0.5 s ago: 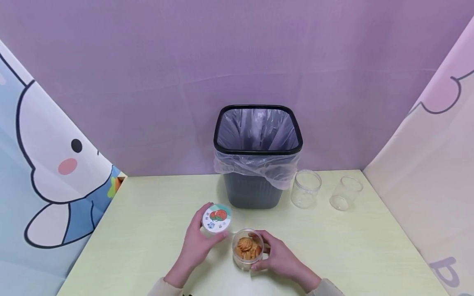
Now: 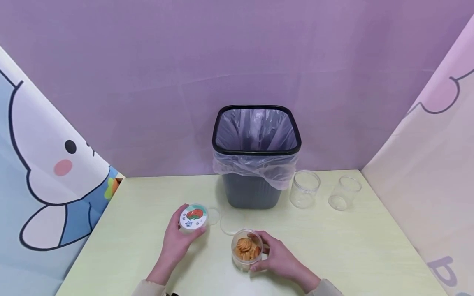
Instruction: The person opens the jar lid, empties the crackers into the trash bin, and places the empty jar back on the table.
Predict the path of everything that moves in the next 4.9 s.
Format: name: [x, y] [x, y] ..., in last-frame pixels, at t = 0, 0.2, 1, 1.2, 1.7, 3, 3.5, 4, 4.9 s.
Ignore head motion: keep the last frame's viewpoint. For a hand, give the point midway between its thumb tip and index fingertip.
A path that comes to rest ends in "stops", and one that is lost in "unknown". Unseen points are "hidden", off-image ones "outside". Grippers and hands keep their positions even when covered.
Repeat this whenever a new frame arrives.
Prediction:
left hand: [194, 217] [187, 218] [186, 223] [185, 223] [185, 213] [209, 162] [217, 144] [224, 140] [221, 137]

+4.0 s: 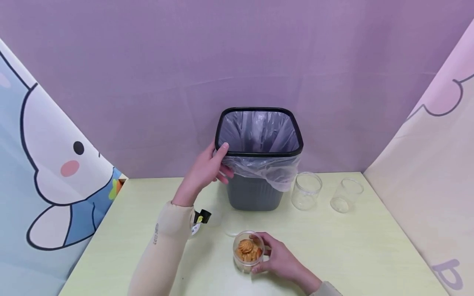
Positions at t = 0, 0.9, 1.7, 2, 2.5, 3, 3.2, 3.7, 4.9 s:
clear plastic cracker jar: [249, 252] [248, 251] [275, 232] [290, 221] [315, 203] [332, 180] [335, 171] [332, 151] [317, 125]
pile of orange crackers: [249, 251] [249, 250] [274, 232] [290, 222] [315, 204] [331, 183] [333, 174] [332, 154] [319, 128]
right hand: [250, 253] [249, 252] [276, 232] [291, 221] [316, 203] [333, 183] [336, 173] [334, 152] [317, 126]

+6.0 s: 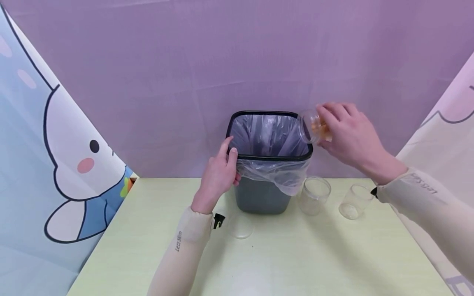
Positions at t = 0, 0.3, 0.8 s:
pile of orange crackers: [320, 129] [316, 130] [309, 130]

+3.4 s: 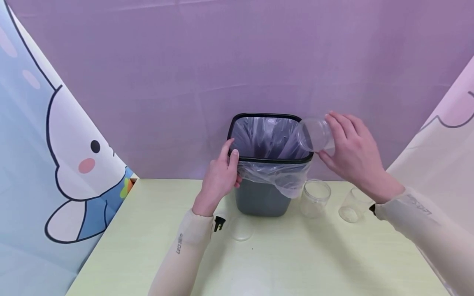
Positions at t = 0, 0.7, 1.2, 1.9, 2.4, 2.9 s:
clear plastic cracker jar: hidden [329, 168] [317, 198] [303, 219] [301, 222] [301, 222]

